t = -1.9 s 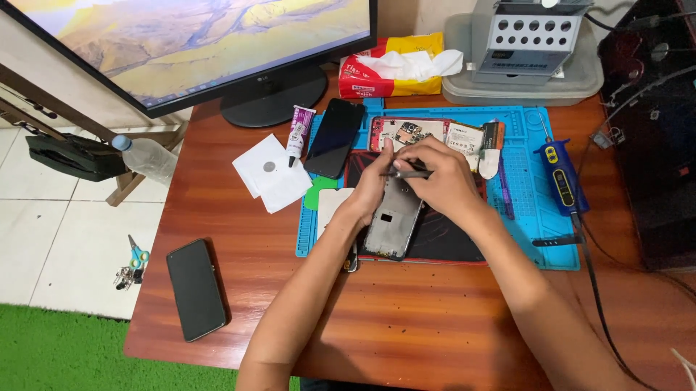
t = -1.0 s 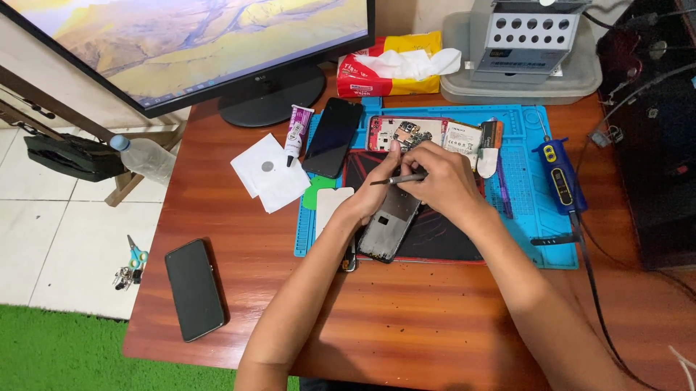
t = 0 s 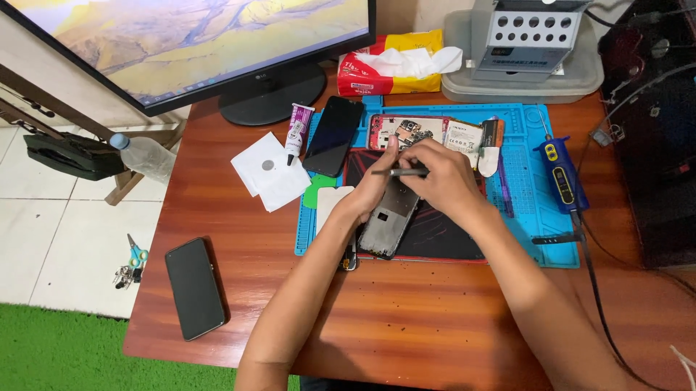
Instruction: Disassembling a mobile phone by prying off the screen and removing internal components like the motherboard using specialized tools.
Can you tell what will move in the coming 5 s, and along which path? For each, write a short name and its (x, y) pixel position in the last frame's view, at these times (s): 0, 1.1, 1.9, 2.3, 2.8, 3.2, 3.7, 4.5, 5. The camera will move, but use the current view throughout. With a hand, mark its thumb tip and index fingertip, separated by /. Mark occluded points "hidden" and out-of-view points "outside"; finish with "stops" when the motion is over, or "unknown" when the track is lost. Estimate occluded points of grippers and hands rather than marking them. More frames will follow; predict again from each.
gray metal phone midframe: (388, 209) (392, 208) (388, 196) (387, 192) (394, 187) stops
silver precision knife: (405, 172) (421, 154) (432, 123) (451, 153) (418, 186) (410, 205) (410, 208) (413, 210) (415, 212)
left hand: (393, 135)/(412, 157) (385, 134)/(417, 144) (371, 126)/(414, 132) (371, 124)/(408, 120) (367, 128)/(398, 123) (366, 135)/(405, 135) (372, 143)/(397, 142) (378, 138)/(402, 139) (378, 134)/(403, 136)
right hand: (401, 164)/(401, 158) (403, 163)/(403, 158) (438, 130)/(422, 124) (451, 139)/(430, 117) (393, 166)/(388, 151) (387, 178)/(384, 168) stops

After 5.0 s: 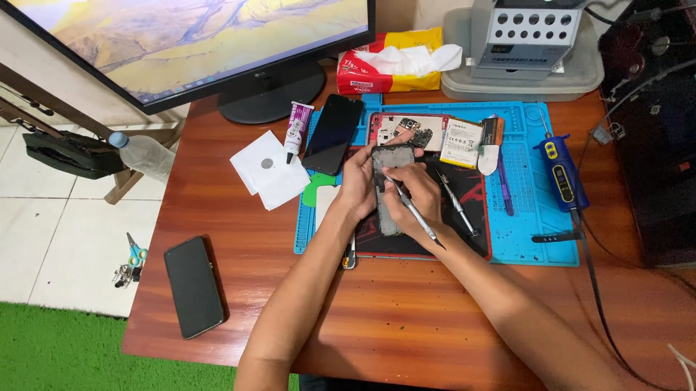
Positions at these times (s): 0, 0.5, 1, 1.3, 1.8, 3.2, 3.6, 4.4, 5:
gray metal phone midframe: (397, 190) (398, 191) (391, 178) stops
silver precision knife: (414, 212) (408, 202) (411, 201) (406, 222) (408, 224) (399, 226) (395, 224) (395, 219) (392, 213)
left hand: (378, 133)/(403, 135) (373, 138)/(395, 142) (364, 119)/(398, 133) (358, 124)/(405, 128) (367, 126)/(408, 131) (360, 133)/(398, 129) (363, 134)/(400, 132) (369, 126)/(397, 139) (362, 123)/(395, 134)
right hand: (387, 179)/(382, 170) (388, 175)/(384, 167) (394, 174)/(392, 160) (382, 188)/(379, 183) (382, 190)/(379, 188) (378, 193)/(376, 197) (376, 189)/(375, 195) (377, 185)/(377, 187) (371, 179)/(373, 175)

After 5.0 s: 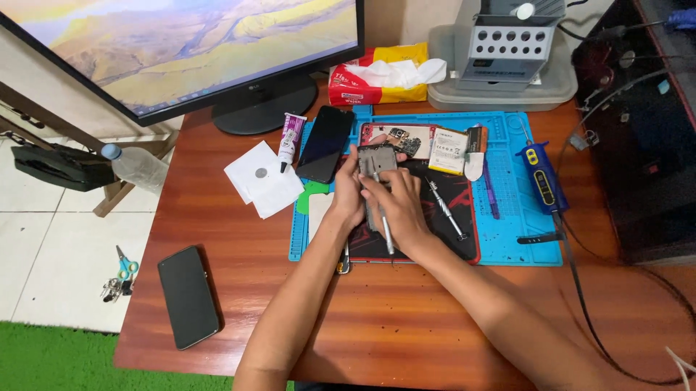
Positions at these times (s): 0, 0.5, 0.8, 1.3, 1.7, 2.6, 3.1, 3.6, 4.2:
gray metal phone midframe: (381, 188) (377, 187) (379, 187) (376, 188) (377, 187) (377, 186) (377, 188) (376, 184) (388, 142)
silver precision knife: (384, 217) (379, 233) (396, 242) (411, 249) (411, 247) (398, 244) (403, 261) (444, 231) (473, 220)
left hand: (354, 132)/(386, 143) (342, 147)/(374, 138) (343, 152)/(372, 137) (345, 155)/(375, 139) (347, 156)/(377, 139) (346, 156)/(376, 140) (348, 158)/(376, 142) (343, 155)/(365, 135) (380, 158)/(374, 140)
right hand: (363, 185)/(366, 181) (359, 207)/(360, 201) (374, 216)/(366, 204) (380, 227)/(379, 223) (380, 227)/(380, 224) (372, 222)/(370, 220) (370, 234)/(371, 233) (411, 203)/(423, 198) (450, 182)/(455, 174)

